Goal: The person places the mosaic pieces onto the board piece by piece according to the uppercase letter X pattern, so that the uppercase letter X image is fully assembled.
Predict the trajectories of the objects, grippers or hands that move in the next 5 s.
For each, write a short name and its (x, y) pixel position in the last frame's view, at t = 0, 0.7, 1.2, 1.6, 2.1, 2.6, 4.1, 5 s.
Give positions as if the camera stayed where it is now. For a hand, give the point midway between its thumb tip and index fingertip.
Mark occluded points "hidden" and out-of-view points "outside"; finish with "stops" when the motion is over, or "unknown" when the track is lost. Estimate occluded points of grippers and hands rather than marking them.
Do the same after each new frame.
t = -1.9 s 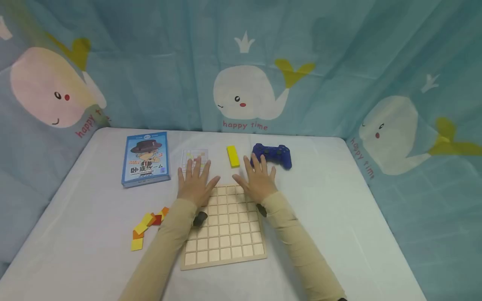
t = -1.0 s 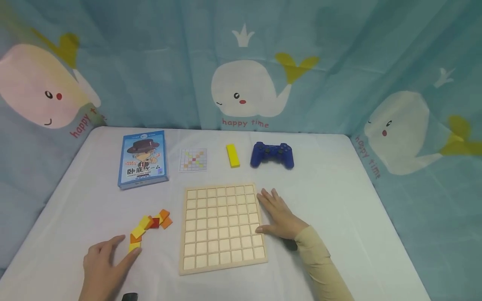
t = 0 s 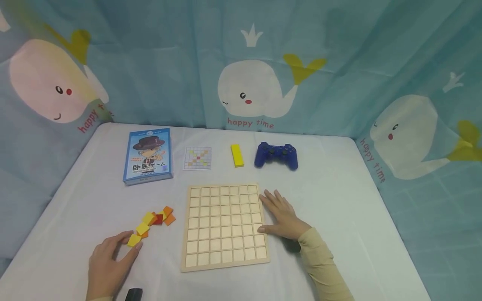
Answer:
yellow square tile: (134, 240) (172, 218) (199, 198) (204, 200) stops
yellow square tile: (142, 228) (142, 228) (142, 228) (142, 228) (142, 228) (142, 228) (142, 231) (161, 205)
left hand: (125, 242) (166, 221) (196, 200) (201, 201) (201, 205) (199, 203) (136, 234) (158, 206)

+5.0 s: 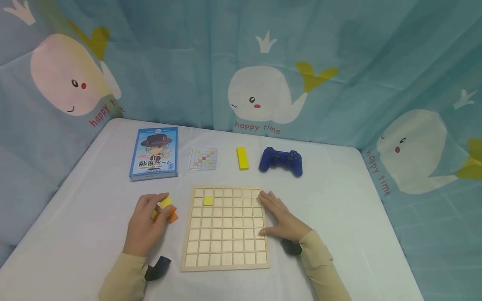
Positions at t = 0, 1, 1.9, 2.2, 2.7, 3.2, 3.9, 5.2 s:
yellow square tile: (166, 202) (238, 197) (248, 201) stops
orange square tile: (144, 230) (144, 230) (144, 230) (144, 230) (144, 230) (144, 230) (145, 230) (191, 206)
left hand: (163, 203) (236, 199) (246, 203) (245, 204) (244, 204) (182, 220) (142, 234) (186, 207)

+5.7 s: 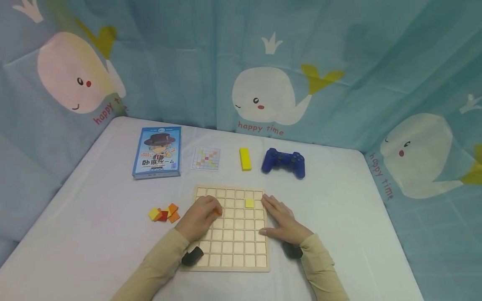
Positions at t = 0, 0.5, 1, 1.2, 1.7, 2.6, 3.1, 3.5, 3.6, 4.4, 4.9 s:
orange square tile: (173, 208) (173, 208) (173, 208) (173, 208) (173, 208) (173, 208) (184, 204) (219, 200) (224, 202) (238, 212) (240, 214)
left hand: (213, 215) (216, 217) (215, 219) (198, 215) (166, 208) (168, 209) (180, 206) (216, 202) (221, 204) (236, 215) (237, 218)

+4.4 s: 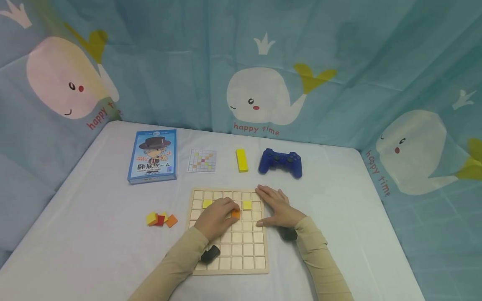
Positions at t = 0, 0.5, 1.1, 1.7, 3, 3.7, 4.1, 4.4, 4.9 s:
orange square tile: (156, 215) (156, 215) (156, 215) hidden (152, 214) (161, 212) (192, 208) (213, 212) (226, 225)
left hand: (233, 217) (235, 220) (234, 218) (155, 215) (148, 216) (157, 214) (190, 212) (211, 213) (226, 226)

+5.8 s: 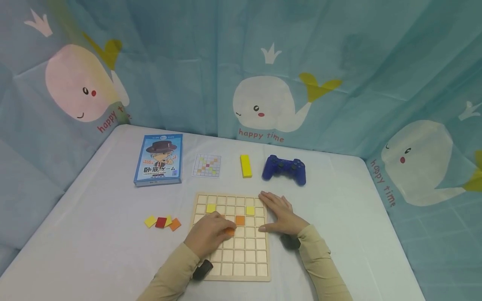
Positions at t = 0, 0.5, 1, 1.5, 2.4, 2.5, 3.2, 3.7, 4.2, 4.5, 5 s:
yellow square tile: (151, 222) (151, 222) (151, 222) (151, 222) (151, 223) (151, 223) (153, 217) (196, 213) (217, 237) (218, 241) (218, 242)
left hand: (229, 234) (228, 235) (209, 229) (141, 222) (140, 228) (141, 228) (144, 223) (186, 221) (209, 241) (211, 243) (213, 245)

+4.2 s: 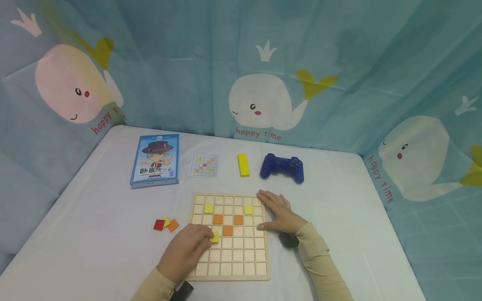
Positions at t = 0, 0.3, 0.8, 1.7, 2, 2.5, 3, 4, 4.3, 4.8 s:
red square tile: (159, 225) (159, 225) (159, 225) (159, 225) (159, 225) (159, 225) (159, 225) (186, 216) (219, 226) (240, 242)
left hand: (207, 242) (210, 243) (211, 245) (211, 244) (192, 230) (149, 217) (154, 225) (182, 218) (216, 229) (235, 249)

